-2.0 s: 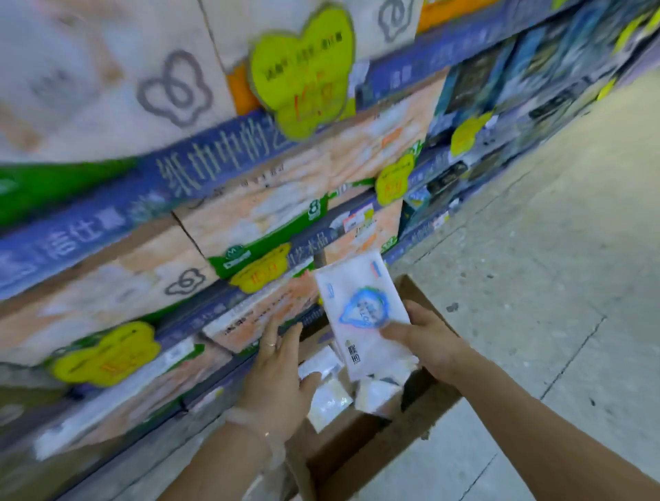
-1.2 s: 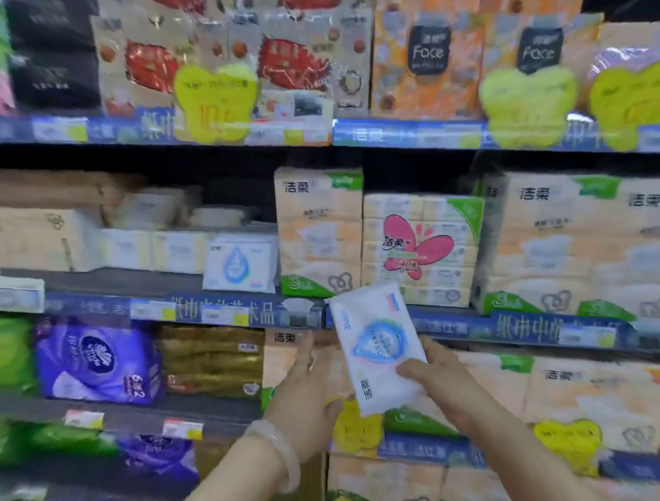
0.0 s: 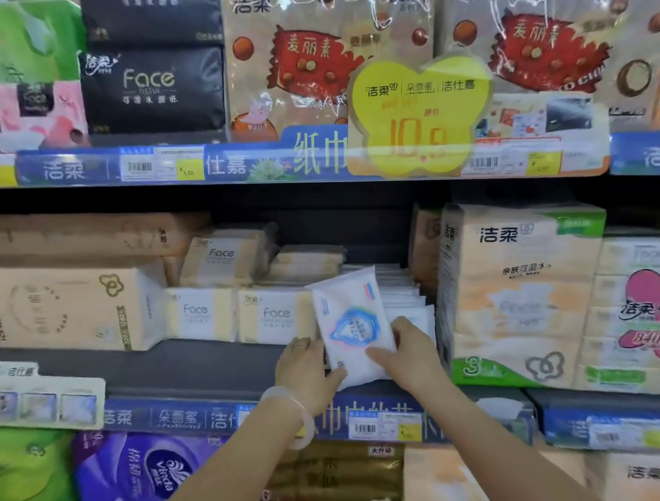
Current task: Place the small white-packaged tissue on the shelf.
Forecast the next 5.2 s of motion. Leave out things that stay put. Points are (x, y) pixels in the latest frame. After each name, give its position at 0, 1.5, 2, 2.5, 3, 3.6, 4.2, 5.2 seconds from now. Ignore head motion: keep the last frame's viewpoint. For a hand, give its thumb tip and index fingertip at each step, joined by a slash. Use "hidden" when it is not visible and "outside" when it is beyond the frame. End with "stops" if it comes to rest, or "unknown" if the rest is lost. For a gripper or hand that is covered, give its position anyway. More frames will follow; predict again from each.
white tissue pack with blue droplet: (353, 327) (376, 345) (383, 345) stops
left hand: (343, 360)/(329, 344) (367, 368)/(334, 293) (444, 429)/(424, 368) outside outside outside outside outside
right hand: (369, 346)/(383, 341) (386, 370)/(377, 302) (444, 424)/(441, 394) outside outside outside outside outside

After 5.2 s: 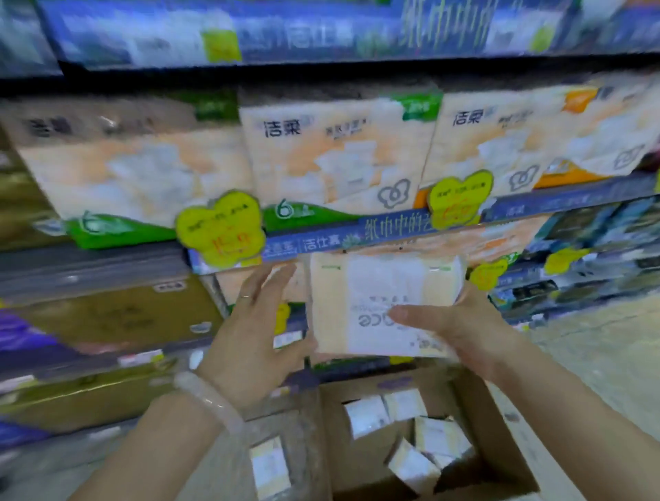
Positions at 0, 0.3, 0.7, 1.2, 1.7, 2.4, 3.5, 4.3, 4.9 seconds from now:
white and cream Face tissue pack: (384, 306) outside hidden outside outside outside outside outside outside
left hand: (328, 338)/(299, 257) outside unknown
right hand: (387, 326)/(390, 286) outside/(23, 226) unknown

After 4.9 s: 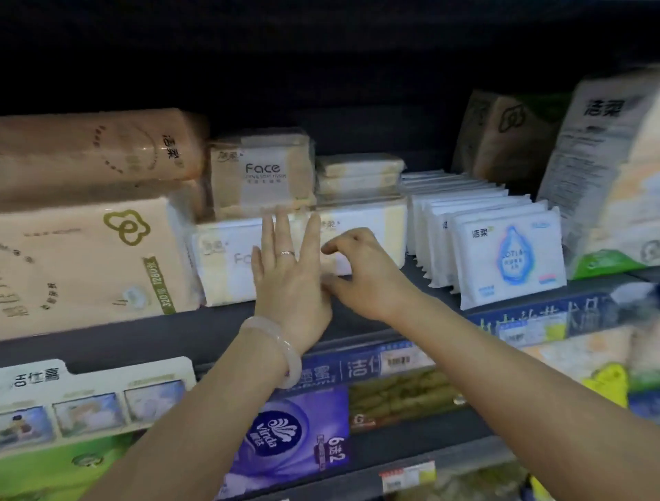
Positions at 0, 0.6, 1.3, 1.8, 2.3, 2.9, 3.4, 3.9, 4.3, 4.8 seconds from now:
white and cream Face tissue pack: hidden outside outside outside outside outside outside outside (605, 407) (407, 280)
left hand: (322, 278)/(312, 204) outside outside outside outside outside outside outside (621, 492)/(558, 394) (412, 342)/(367, 262)
right hand: (319, 277)/(319, 245) outside outside outside outside outside outside outside (646, 440)/(632, 387) (424, 286)/(423, 257)

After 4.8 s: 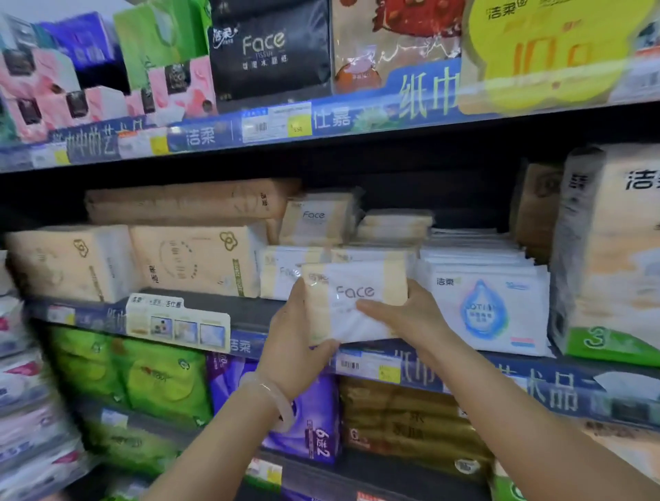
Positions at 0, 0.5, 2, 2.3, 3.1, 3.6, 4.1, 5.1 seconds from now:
white and cream Face tissue pack: (356, 300) (357, 277) (364, 276) stops
left hand: (338, 339)/(315, 276) (338, 303)/(314, 247) (391, 325)/(382, 255) (532, 460)/(534, 346) unknown
right hand: (356, 303)/(374, 287) (359, 278)/(381, 269) (384, 323)/(390, 265) (519, 452)/(554, 368) unknown

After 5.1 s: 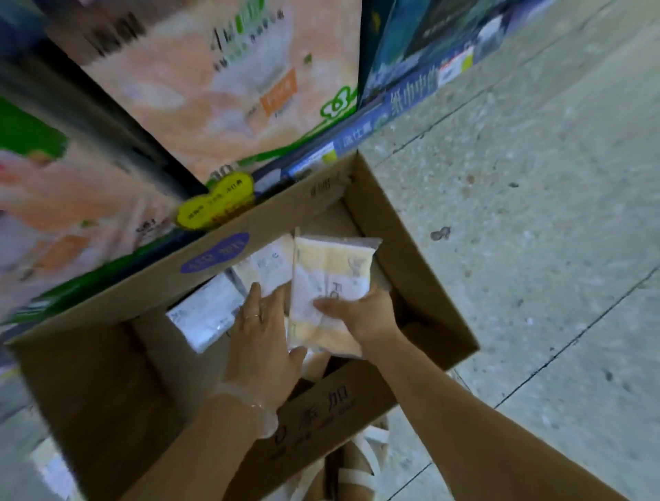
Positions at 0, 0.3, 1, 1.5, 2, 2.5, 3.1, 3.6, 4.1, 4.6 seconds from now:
left hand: (305, 335)/(280, 276) (214, 368)/(78, 180) unknown
right hand: (315, 306)/(330, 294) (290, 324)/(332, 271) unknown

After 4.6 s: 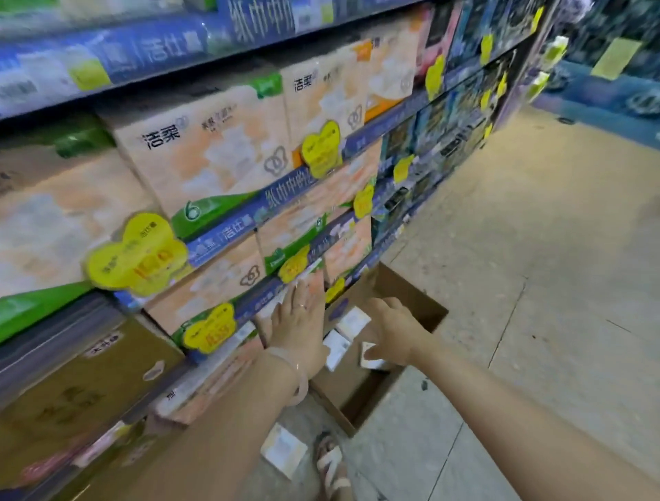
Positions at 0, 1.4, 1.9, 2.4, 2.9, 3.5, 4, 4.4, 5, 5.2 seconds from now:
white and cream Face tissue pack: (375, 355) (372, 347) (370, 281) (351, 202) outside hidden hidden hidden hidden hidden
left hand: (325, 338)/(321, 279) (352, 351)/(346, 331) (356, 288)/(343, 255) (335, 222)/(304, 168) unknown
right hand: (361, 355)/(367, 301) (369, 352)/(370, 338) (365, 286)/(365, 269) (338, 217)/(332, 186) outside unknown

